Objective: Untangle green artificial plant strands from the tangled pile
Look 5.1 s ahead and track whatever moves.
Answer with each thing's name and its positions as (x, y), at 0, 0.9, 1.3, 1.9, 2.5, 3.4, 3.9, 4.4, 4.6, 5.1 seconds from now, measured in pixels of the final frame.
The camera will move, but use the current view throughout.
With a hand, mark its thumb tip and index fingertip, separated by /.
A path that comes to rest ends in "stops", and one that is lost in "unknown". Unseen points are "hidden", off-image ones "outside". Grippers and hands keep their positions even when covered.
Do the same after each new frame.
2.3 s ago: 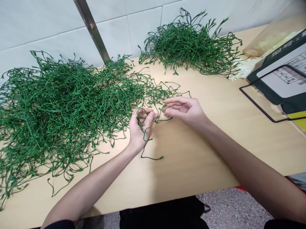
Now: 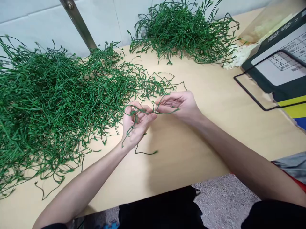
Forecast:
green artificial plant sprig: (145, 113) (145, 113) (141, 112) (145, 113) (142, 113) (141, 114) (141, 114) (138, 113) (138, 114) (148, 117)
left hand: (160, 115)/(141, 110) (155, 113)/(139, 113) (150, 107)/(136, 112) (154, 110)/(141, 113) (150, 108)/(137, 113) (150, 107)/(137, 114) (154, 110)/(138, 113) (148, 107)/(134, 113) (145, 105)/(132, 112) (155, 111)/(140, 115)
right hand: (154, 114)/(157, 104) (154, 109)/(158, 104) (155, 111)/(160, 105) (156, 106)/(163, 99) (155, 114)/(158, 111) (159, 107)/(165, 101) (157, 109)/(162, 100) (156, 109)/(159, 96) (155, 120)/(158, 111) (156, 118)/(154, 111)

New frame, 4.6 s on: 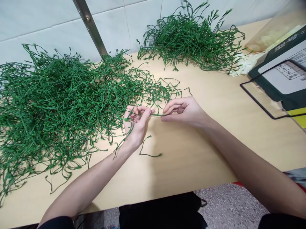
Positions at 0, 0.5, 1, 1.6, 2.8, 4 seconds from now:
green artificial plant sprig: (145, 116) (154, 119) (157, 121) (155, 122) (157, 123) (154, 123)
left hand: (152, 108)/(138, 114) (162, 114)/(147, 118) (168, 120)/(151, 119) (169, 121)/(151, 121) (172, 124)/(153, 122) (170, 122)/(151, 123)
right hand: (161, 123)/(163, 114) (162, 120)/(160, 114) (162, 121)/(166, 118) stops

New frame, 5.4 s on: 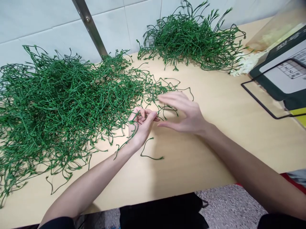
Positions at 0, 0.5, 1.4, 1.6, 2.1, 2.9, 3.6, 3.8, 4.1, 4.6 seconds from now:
green artificial plant sprig: (148, 119) (149, 117) (154, 117) (155, 118) (154, 119) (144, 119) (154, 124) (164, 126) hidden hidden
left hand: (159, 110)/(144, 116) (161, 114)/(144, 123) (166, 118)/(148, 123) (166, 118)/(149, 124) (167, 119)/(148, 123) (158, 112)/(144, 117) (174, 131)/(166, 132) (177, 137)/(170, 133) (181, 151)/(178, 143) (191, 116)/(189, 104)
right hand: (159, 122)/(156, 103) (161, 110)/(162, 110) (165, 123)/(162, 112) (163, 119)/(168, 112) (163, 122)/(159, 111) (168, 97)/(179, 109) (159, 124)/(157, 125) (183, 125)/(178, 129) unknown

